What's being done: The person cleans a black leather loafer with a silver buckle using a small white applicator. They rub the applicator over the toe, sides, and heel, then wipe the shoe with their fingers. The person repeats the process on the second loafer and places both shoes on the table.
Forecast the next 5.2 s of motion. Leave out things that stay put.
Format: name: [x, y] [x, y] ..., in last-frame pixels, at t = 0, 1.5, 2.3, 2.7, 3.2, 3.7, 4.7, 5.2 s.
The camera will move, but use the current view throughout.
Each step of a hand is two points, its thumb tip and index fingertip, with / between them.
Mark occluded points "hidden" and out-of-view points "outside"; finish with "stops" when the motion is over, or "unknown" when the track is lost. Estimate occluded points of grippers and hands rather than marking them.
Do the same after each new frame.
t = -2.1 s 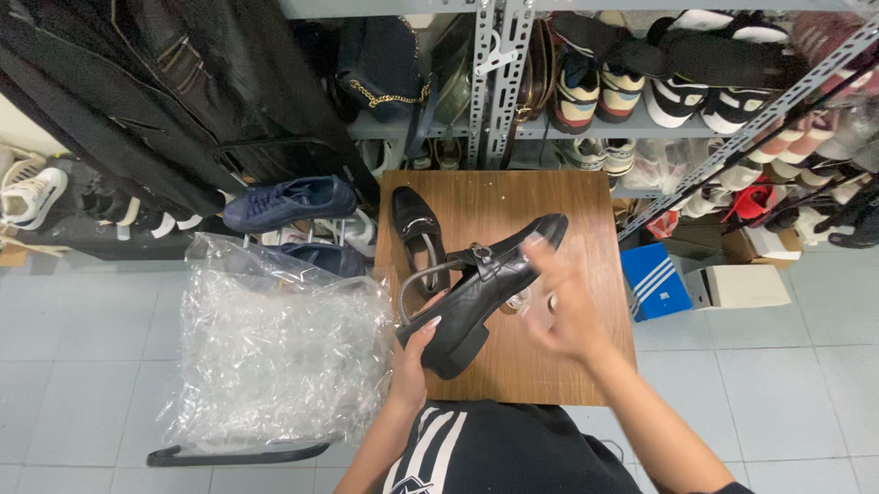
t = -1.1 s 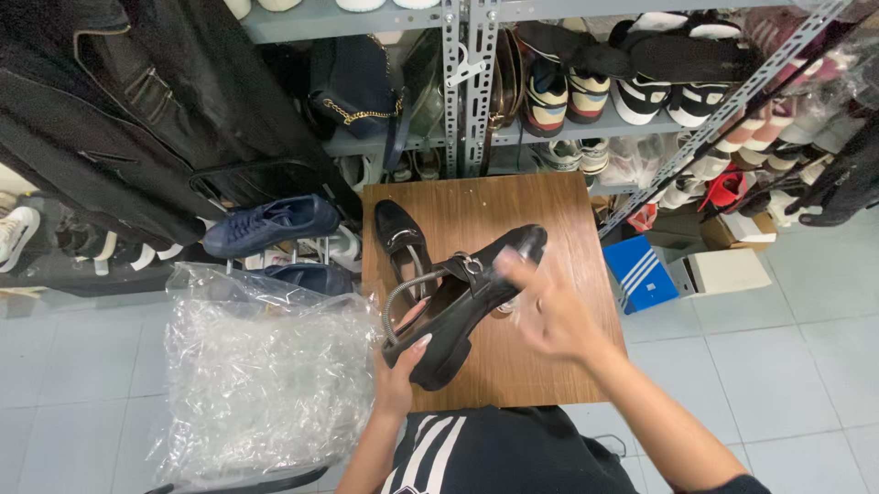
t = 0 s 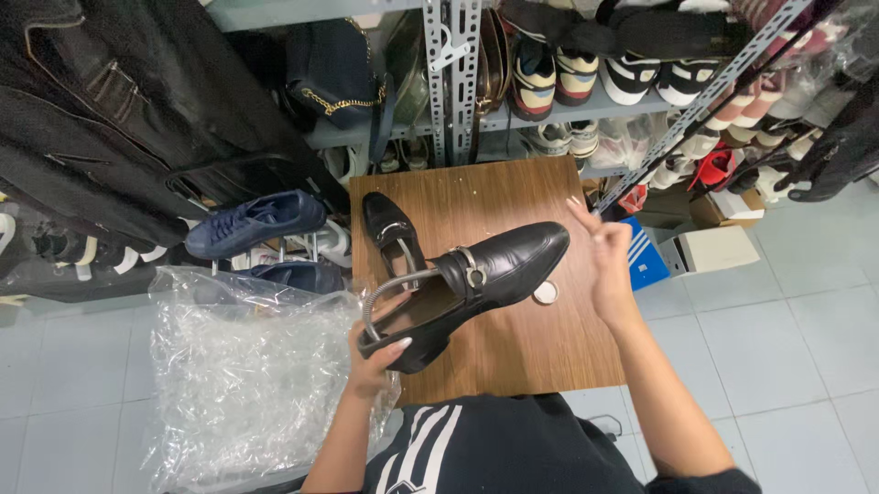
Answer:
black leather loafer with silver buckle: [464, 291] [441, 232] [423, 226] [429, 224] [428, 225] [433, 222] [434, 230] [437, 231]
left hand: [403, 345]/[406, 294] [351, 201]/[403, 187] [339, 195]/[405, 176] [336, 200]/[393, 178] [335, 211]/[392, 185] [338, 210]/[395, 182] [345, 218]/[401, 188] [347, 226]/[396, 191]
right hand: [599, 232]/[598, 226] [569, 328]/[557, 298] [493, 305]/[489, 268] [535, 337]/[558, 338] [526, 324]/[545, 326] [521, 324]/[545, 324] [529, 329]/[546, 326] [517, 333]/[536, 322]

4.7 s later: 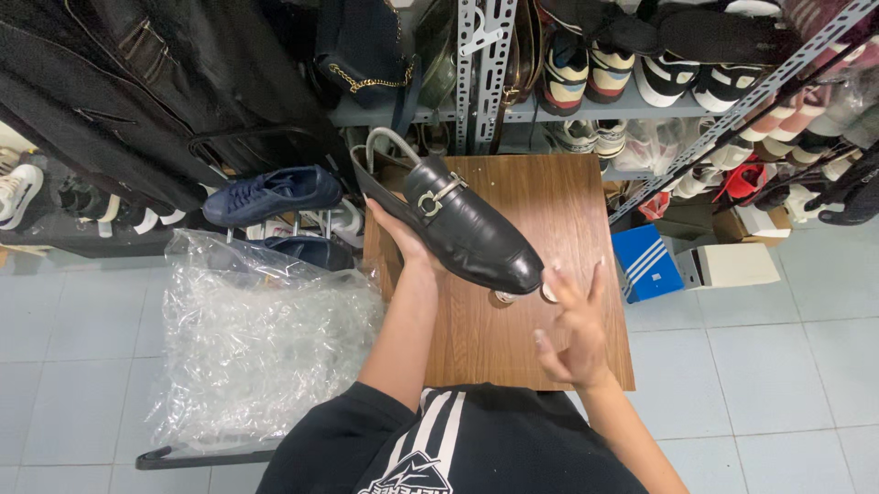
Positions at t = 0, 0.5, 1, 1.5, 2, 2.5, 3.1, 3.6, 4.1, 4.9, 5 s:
black leather loafer with silver buckle: [449, 220] [452, 220] [453, 229] [457, 232] [455, 237] [458, 235] [463, 240] [457, 235] [433, 236] [417, 245] [419, 246]
left hand: [361, 199]/[419, 174] [362, 207]/[414, 177] [364, 217]/[406, 183] [371, 210]/[432, 185] [378, 211]/[438, 187] [380, 208]/[439, 189] [383, 207]/[438, 188] [390, 182]/[454, 153] [398, 187]/[419, 146] [404, 182]/[413, 172] [403, 182]/[422, 162]
right hand: [535, 327]/[552, 325] [522, 329]/[543, 320] [543, 318]/[557, 308] [550, 335]/[565, 324] [573, 328]/[596, 327] [538, 348]/[560, 354] [540, 348]/[564, 342] [541, 367]/[558, 350] [562, 301]/[571, 294] [527, 281]/[538, 282] [548, 287]/[561, 288]

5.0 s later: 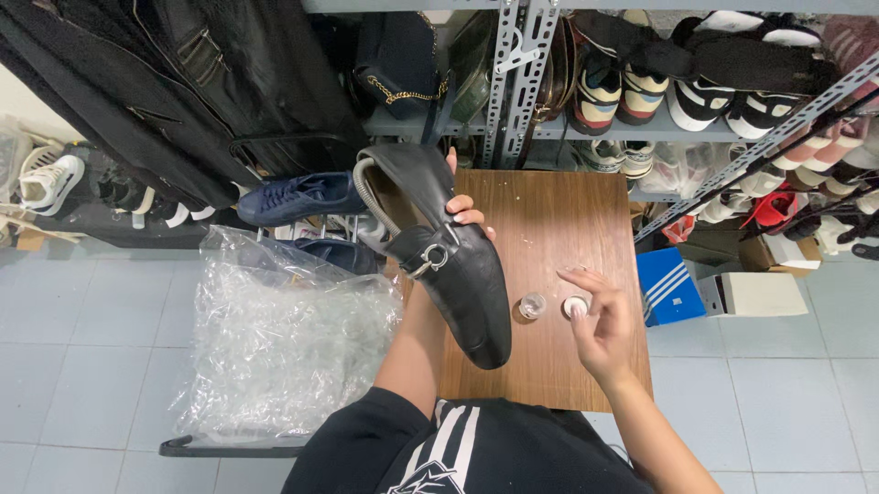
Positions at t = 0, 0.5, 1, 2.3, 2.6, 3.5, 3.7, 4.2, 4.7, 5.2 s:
black leather loafer with silver buckle: [442, 257] [468, 260] [474, 264] [488, 253] [486, 251] [510, 272] [496, 272] [491, 267] [497, 258] [477, 252]
left hand: [430, 193]/[450, 174] [452, 181]/[505, 159] [472, 198]/[523, 175] [490, 182]/[530, 162] [487, 184]/[531, 159] [466, 220]/[520, 230] [464, 222]/[509, 227] [472, 232]/[491, 216] [455, 232]/[492, 229] [432, 230]/[470, 228]
right hand: [569, 305]/[584, 308] [529, 347]/[543, 339] [540, 348]/[542, 333] [538, 351]/[537, 333] [534, 387]/[539, 372] [550, 313]/[567, 301] [530, 307]/[550, 300] [499, 327]/[520, 331] [491, 358]/[505, 368] [569, 316]/[579, 315]

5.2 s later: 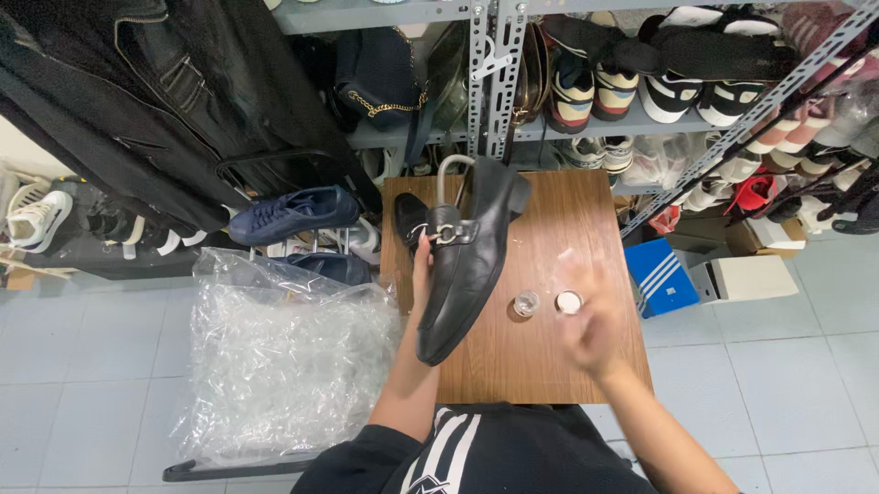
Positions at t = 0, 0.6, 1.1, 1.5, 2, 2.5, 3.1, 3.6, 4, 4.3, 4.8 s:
black leather loafer with silver buckle: [468, 255] [460, 269] [471, 282] [478, 291] [482, 291] [477, 289] [484, 284] [498, 298] [496, 287] [502, 281] [492, 278]
left hand: [422, 236]/[460, 231] [413, 247]/[440, 237] [421, 268]/[451, 266] [431, 282]/[458, 259] [432, 282]/[464, 276] [422, 280]/[454, 273] [441, 271]/[468, 268] [451, 287]/[475, 264] [458, 269]/[483, 260] [457, 264]/[484, 270] [445, 252]/[472, 255]
right hand: [563, 310]/[572, 309] [523, 321]/[527, 297] [567, 300]/[587, 295] [565, 284]/[586, 278] [572, 264]/[591, 263] [540, 338]/[524, 297] [547, 314]/[512, 255] [561, 262]/[563, 222] [551, 309]/[556, 259] [539, 306]/[545, 281] [542, 333]/[539, 309]

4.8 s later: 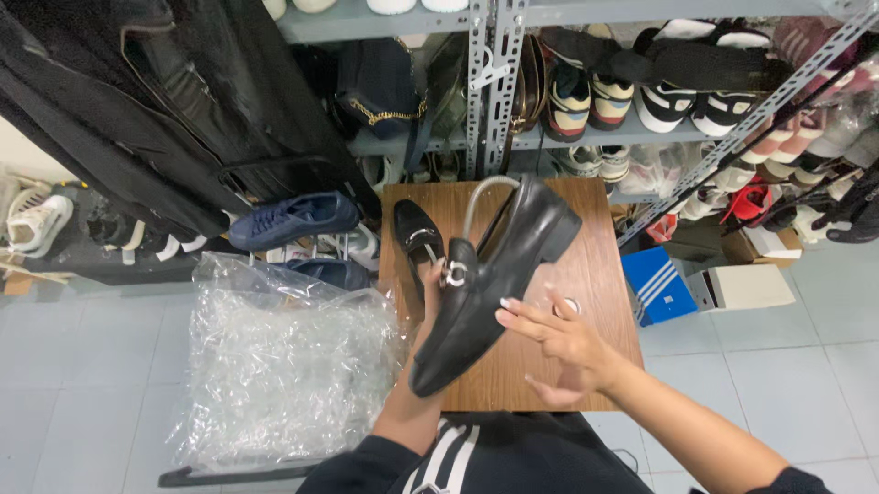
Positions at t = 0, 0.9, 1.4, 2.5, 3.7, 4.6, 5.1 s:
black leather loafer with silver buckle: [490, 284] [494, 286] [498, 307] [489, 302] [476, 283] [472, 276] [479, 274]
left hand: [443, 258]/[470, 261] [451, 256]/[481, 265] [448, 290]/[480, 283] [445, 289]/[471, 275] [437, 251]/[454, 243] [444, 250]/[458, 258] [451, 249]/[462, 250]
right hand: [539, 339]/[537, 315] [536, 363]/[553, 339] [563, 284]/[576, 263] [561, 322]/[566, 276] [526, 320]/[533, 285] [521, 354]/[519, 342] [529, 358]/[516, 326]

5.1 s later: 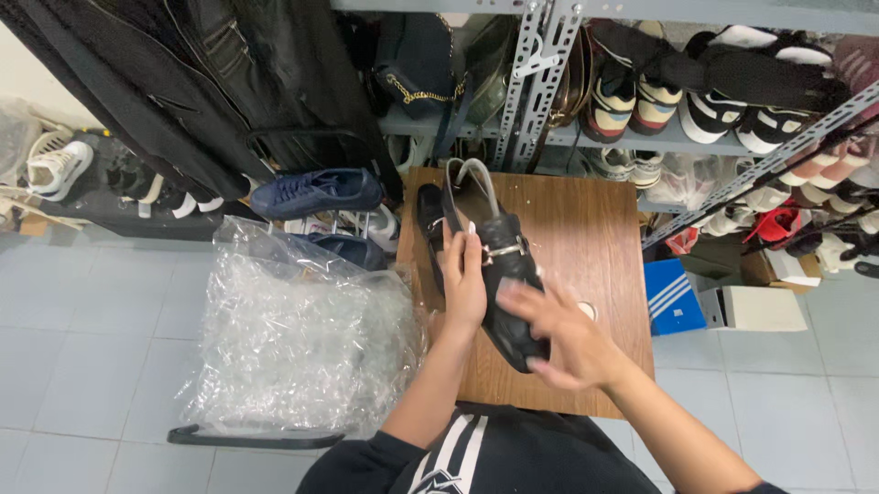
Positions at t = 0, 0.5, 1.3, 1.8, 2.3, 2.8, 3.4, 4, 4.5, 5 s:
black leather loafer with silver buckle: [497, 268] [500, 266] [492, 260] [486, 253] [489, 263] [492, 261] [507, 260] [510, 263] [518, 262] [510, 282]
left hand: [471, 239]/[482, 242] [474, 240]/[481, 233] [469, 248]/[472, 242] [461, 253]/[470, 248] [455, 253]/[468, 252] [459, 247]/[476, 255] [484, 241]/[490, 244] [479, 233]/[494, 238] [494, 240]/[505, 250] [472, 243]/[497, 245]
right hand: [540, 358]/[531, 325] [547, 345]/[544, 318] [515, 340]/[521, 305] [506, 341]/[507, 294] [522, 333]/[537, 302] [526, 348]/[539, 328] [551, 363]/[532, 327] [564, 371]/[559, 348] [538, 356]/[547, 342] [629, 302]/[649, 288]

